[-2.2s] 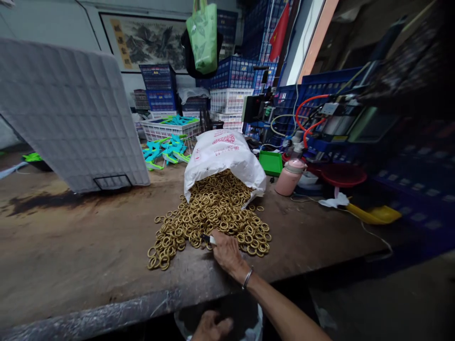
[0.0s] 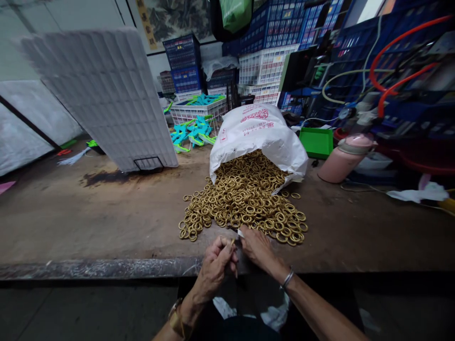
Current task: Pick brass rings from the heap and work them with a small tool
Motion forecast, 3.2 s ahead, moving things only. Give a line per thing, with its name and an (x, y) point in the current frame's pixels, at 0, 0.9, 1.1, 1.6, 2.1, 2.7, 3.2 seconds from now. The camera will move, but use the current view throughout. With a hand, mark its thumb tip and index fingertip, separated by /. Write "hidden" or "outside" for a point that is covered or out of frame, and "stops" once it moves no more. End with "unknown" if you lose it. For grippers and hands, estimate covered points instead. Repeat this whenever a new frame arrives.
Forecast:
small hand tool: (237, 231) (239, 236) (237, 237) (239, 230) (237, 233) (245, 242) (235, 249)
brass ring: (233, 243) (226, 243) (226, 244) (230, 247) (228, 247) (230, 248) (227, 253)
left hand: (231, 242)/(230, 249) (223, 239)/(222, 242) (225, 240)/(223, 244) (227, 240)/(227, 245) (227, 241)/(226, 243) (229, 243)/(228, 249) (228, 245)/(227, 251)
right hand: (243, 239)/(240, 240) (230, 238)/(232, 245) (229, 238)/(231, 244) (230, 233)/(234, 245) (230, 235)/(231, 242) (239, 240)/(239, 248) (245, 256)/(236, 253)

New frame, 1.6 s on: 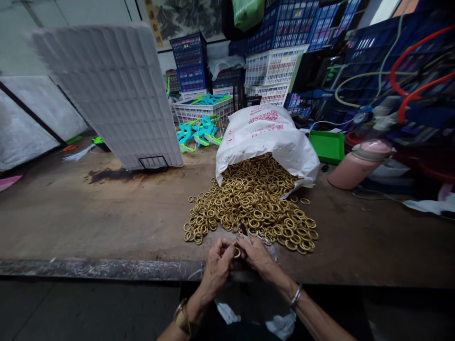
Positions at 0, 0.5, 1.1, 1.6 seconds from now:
small hand tool: (246, 235) (245, 238) (252, 247) (242, 254)
right hand: (237, 237)/(241, 250) (237, 240)/(239, 247) (247, 245)/(245, 254) (252, 262)/(242, 258)

